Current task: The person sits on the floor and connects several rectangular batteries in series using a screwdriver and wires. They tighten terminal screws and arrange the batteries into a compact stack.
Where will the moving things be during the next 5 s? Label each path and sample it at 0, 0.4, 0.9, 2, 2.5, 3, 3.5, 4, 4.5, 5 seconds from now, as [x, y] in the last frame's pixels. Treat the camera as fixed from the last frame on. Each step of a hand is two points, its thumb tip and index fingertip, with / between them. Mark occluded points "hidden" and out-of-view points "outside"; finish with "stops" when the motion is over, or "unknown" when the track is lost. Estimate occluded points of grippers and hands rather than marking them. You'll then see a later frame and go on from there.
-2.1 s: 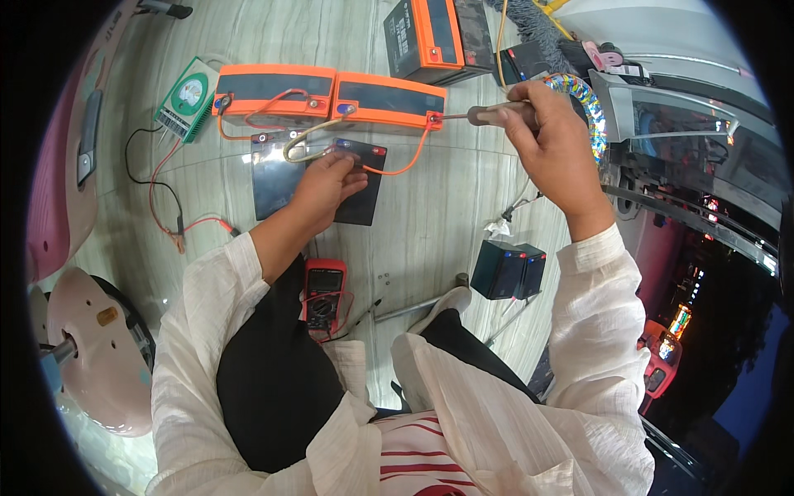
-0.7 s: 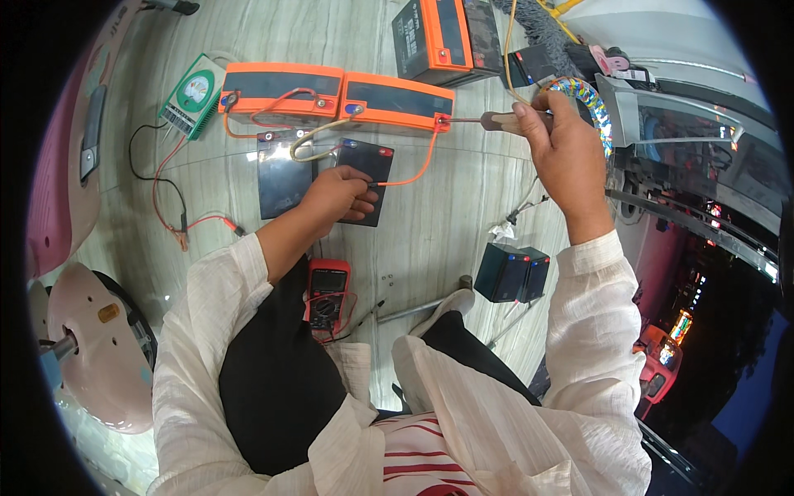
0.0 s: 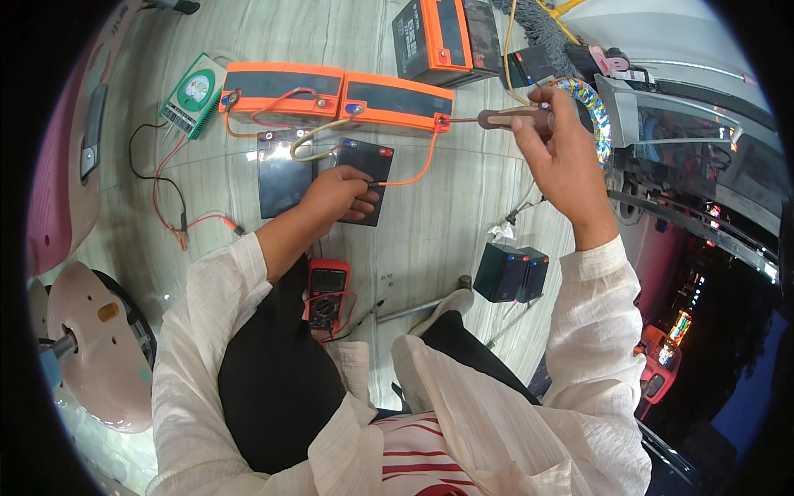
wooden-handled screwdriver: [501, 120] [499, 123] [501, 120] [495, 119] [499, 125] [493, 117] [497, 122] [490, 120] [482, 114] [488, 121]
left hand: [365, 185]/[370, 181] [363, 185]/[369, 181] [364, 185]/[371, 182] [363, 189]/[368, 185] [369, 209]/[372, 205] [385, 221]/[387, 210] [391, 162]/[445, 126] [389, 154]/[445, 124] [389, 148]/[439, 124] [389, 146]/[444, 129]
right hand: [513, 116]/[534, 110] [509, 118]/[532, 112] [513, 115]/[537, 120] [508, 121]/[526, 108] [508, 124]/[537, 133] [495, 116]/[508, 113] [503, 132]/[507, 113] [491, 128]/[507, 122] [476, 118]/[495, 112] [482, 121]/[505, 117]

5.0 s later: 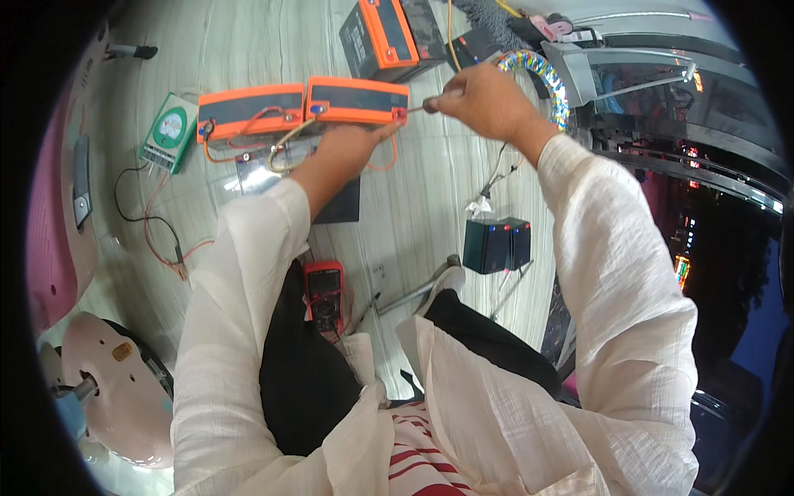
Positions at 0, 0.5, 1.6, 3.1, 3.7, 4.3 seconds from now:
wooden-handled screwdriver: [437, 104] [412, 170] [406, 216] [418, 182] [390, 160] [389, 153]
short orange jumper wire: [393, 159] [391, 163] [397, 169] [402, 162] [391, 140] [389, 131]
left hand: [355, 146]/[402, 121] [343, 185]/[343, 181] [353, 192]/[357, 185] [359, 173]/[360, 160] [352, 163]/[352, 152] [350, 159]/[352, 149]
right hand: [431, 106]/[453, 98] [421, 179]/[428, 162] [416, 232]/[423, 212] [431, 197]/[436, 180] [404, 176]/[406, 159] [403, 167]/[401, 153]

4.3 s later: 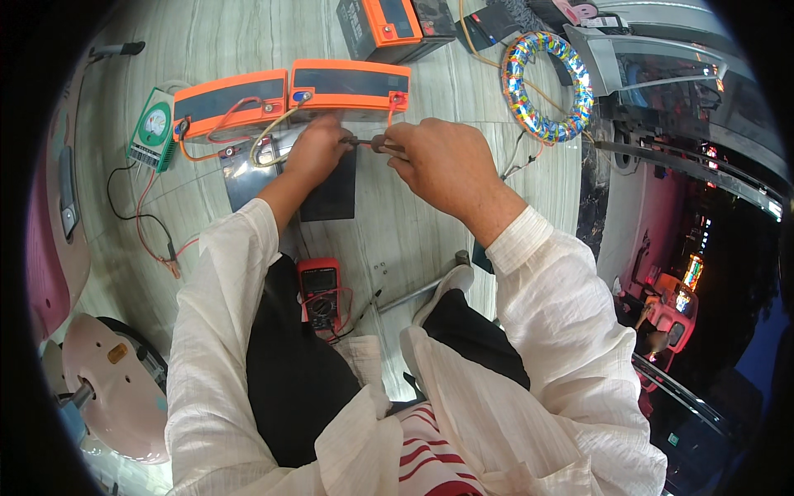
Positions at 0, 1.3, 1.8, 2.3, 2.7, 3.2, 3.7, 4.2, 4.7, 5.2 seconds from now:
wooden-handled screwdriver: [383, 145] [361, 138] [360, 137] [358, 136] [359, 136] [365, 133] [364, 135] [354, 134] [365, 130] [362, 141]
short orange jumper wire: [391, 117] [372, 150] [372, 150] [371, 149] [370, 149] [379, 151] [376, 151] [383, 149] [390, 148] [391, 133]
right hand: [399, 161]/[398, 144] [371, 137]/[395, 122] [358, 139]/[386, 123] [363, 134]/[382, 114] [367, 142]/[379, 113] [378, 138]/[391, 113] [372, 141]/[401, 131] [364, 148]/[387, 131] [375, 124]/[401, 123] [384, 151]/[392, 140]

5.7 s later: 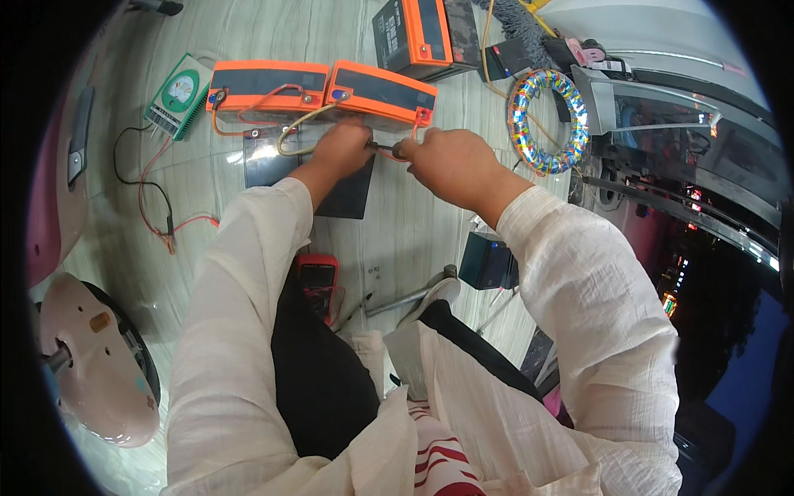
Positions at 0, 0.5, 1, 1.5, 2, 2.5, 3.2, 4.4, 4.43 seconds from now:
wooden-handled screwdriver: [398, 150] [394, 155] [391, 142] [387, 145] [388, 144] [460, 211] [422, 208] stops
short orange jumper wire: [412, 131] [413, 133] [406, 141] [400, 149] [393, 157] [408, 153] stops
orange-topped battery: [413, 37] [413, 37] [413, 37] [413, 37] [413, 37] [413, 37] [413, 37] [398, 48] [399, 48]
left hand: [371, 150]/[366, 142] [371, 150]/[365, 143] [369, 144]/[363, 134] [366, 147]/[363, 139] [374, 145]/[369, 135] [340, 149]/[350, 134] [264, 32]/[268, 14] [395, 13]/[382, 6] [395, 13]/[383, 7]
right hand: [415, 163]/[424, 156] [408, 169]/[421, 165] [406, 151]/[409, 148] [394, 147]/[409, 139] [403, 141]/[419, 142] [472, 222]/[456, 222] [452, 127]/[465, 116] [448, 57]/[422, 76] [449, 56]/[422, 76]

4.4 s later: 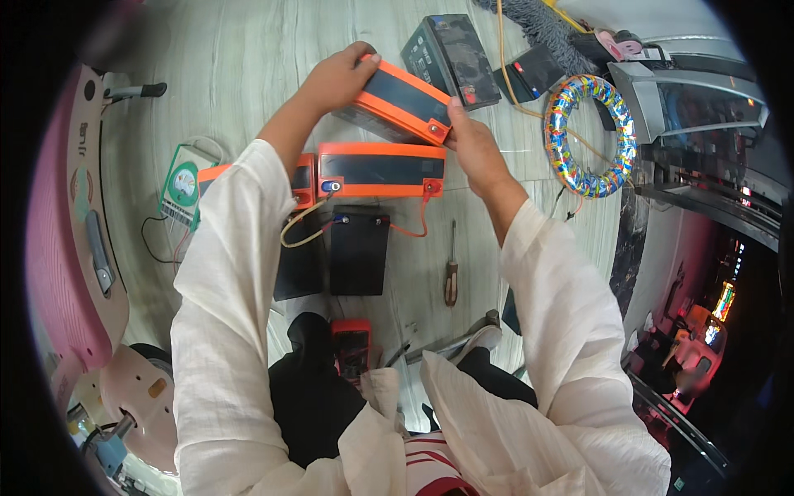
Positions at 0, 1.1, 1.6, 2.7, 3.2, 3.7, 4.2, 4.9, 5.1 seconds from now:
orange-topped battery: [395, 100] [265, 123] [252, 133] [256, 133] [254, 136] [257, 136] [254, 138] [256, 136] [259, 119]
large dark gray battery: [450, 60] [450, 60] [450, 60] [432, 80] [412, 92] [397, 109] stops
left hand: [377, 58]/[365, 50] [210, 100]/[230, 103] [194, 108]/[214, 112] [203, 126]/[198, 115] [202, 128]/[200, 114] [197, 132]/[204, 117] [174, 149]/[203, 126] [265, 157]/[255, 100] [266, 136]/[244, 93]
right hand: [454, 102]/[430, 127] [298, 91]/[322, 134] [279, 108]/[301, 140] [462, 61]/[489, 42] [426, 71]/[449, 55] [403, 99]/[434, 82] [408, 98]/[435, 80] [372, 132]/[403, 94] [374, 132]/[405, 95]

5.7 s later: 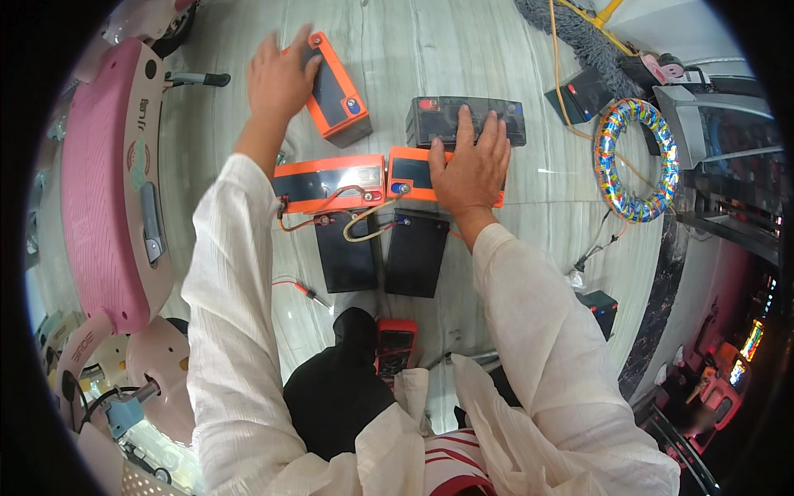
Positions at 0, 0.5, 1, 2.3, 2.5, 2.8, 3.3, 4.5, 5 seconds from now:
orange-topped battery: [333, 89] [321, 106] [318, 131] [323, 139] [322, 139] [321, 140] [326, 135] [331, 144] [331, 144]
large dark gray battery: [466, 122] [466, 122] [466, 122] [440, 127] [442, 128] [442, 131] [451, 129] stops
orange-topped battery with wires: [445, 177] [445, 177] [445, 177] [445, 177] [445, 177] [445, 177] [453, 182] [460, 201] [460, 201]
left hand: [321, 56]/[308, 34] [307, 80]/[292, 76] [347, 96]/[337, 101] [278, 162]/[282, 151] [277, 163]/[283, 152] [277, 166]/[282, 152] [271, 150]/[291, 147] [184, 341]/[197, 304] outside

